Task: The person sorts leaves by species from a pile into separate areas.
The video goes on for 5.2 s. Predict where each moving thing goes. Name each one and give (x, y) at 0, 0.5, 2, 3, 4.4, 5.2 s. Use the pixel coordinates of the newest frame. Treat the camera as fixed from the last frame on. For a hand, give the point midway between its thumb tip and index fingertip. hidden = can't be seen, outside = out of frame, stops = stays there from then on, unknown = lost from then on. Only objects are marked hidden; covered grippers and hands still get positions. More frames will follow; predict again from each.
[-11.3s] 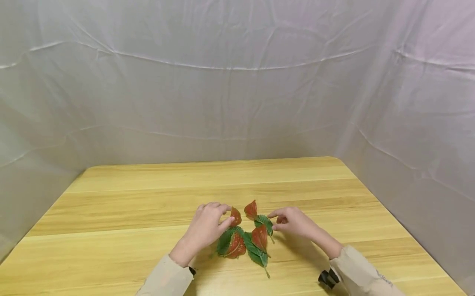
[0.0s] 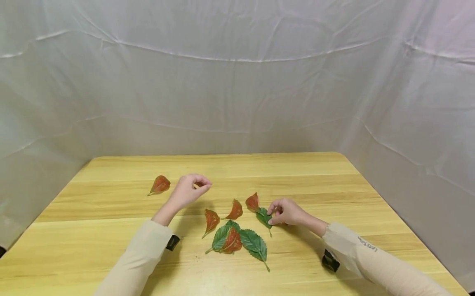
left hand: (213, 186) (221, 201) (210, 221) stops
right hand: (270, 220) (270, 220) (270, 220) (268, 216) (250, 238) (250, 236)

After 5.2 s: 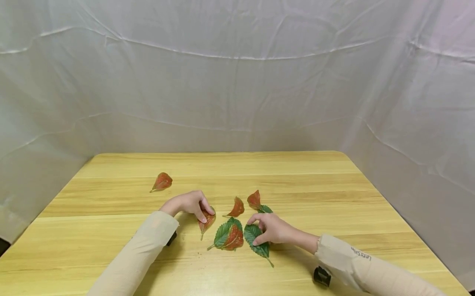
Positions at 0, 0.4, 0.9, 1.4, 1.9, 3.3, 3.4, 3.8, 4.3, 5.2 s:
green leaf: (256, 240) (255, 237) (253, 231) (253, 225) (256, 207) (264, 179) stops
right hand: (251, 234) (253, 229) (254, 226) (255, 220) (258, 208) (268, 179) (268, 179) (269, 180) (271, 181) (267, 202)

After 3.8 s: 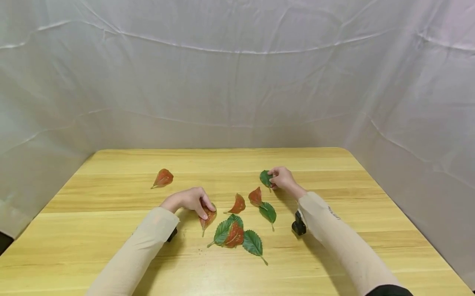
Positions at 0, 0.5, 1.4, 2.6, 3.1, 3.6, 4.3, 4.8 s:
curled red leaf: (238, 205) (238, 205) (238, 205) (238, 205) (238, 205) (238, 206) (238, 199) (225, 188)
left hand: (212, 215) (212, 215) (211, 215) (214, 212) (227, 201) (239, 200) (239, 199) (224, 187)
right hand: (270, 177) (273, 178) (268, 199) (269, 211) stops

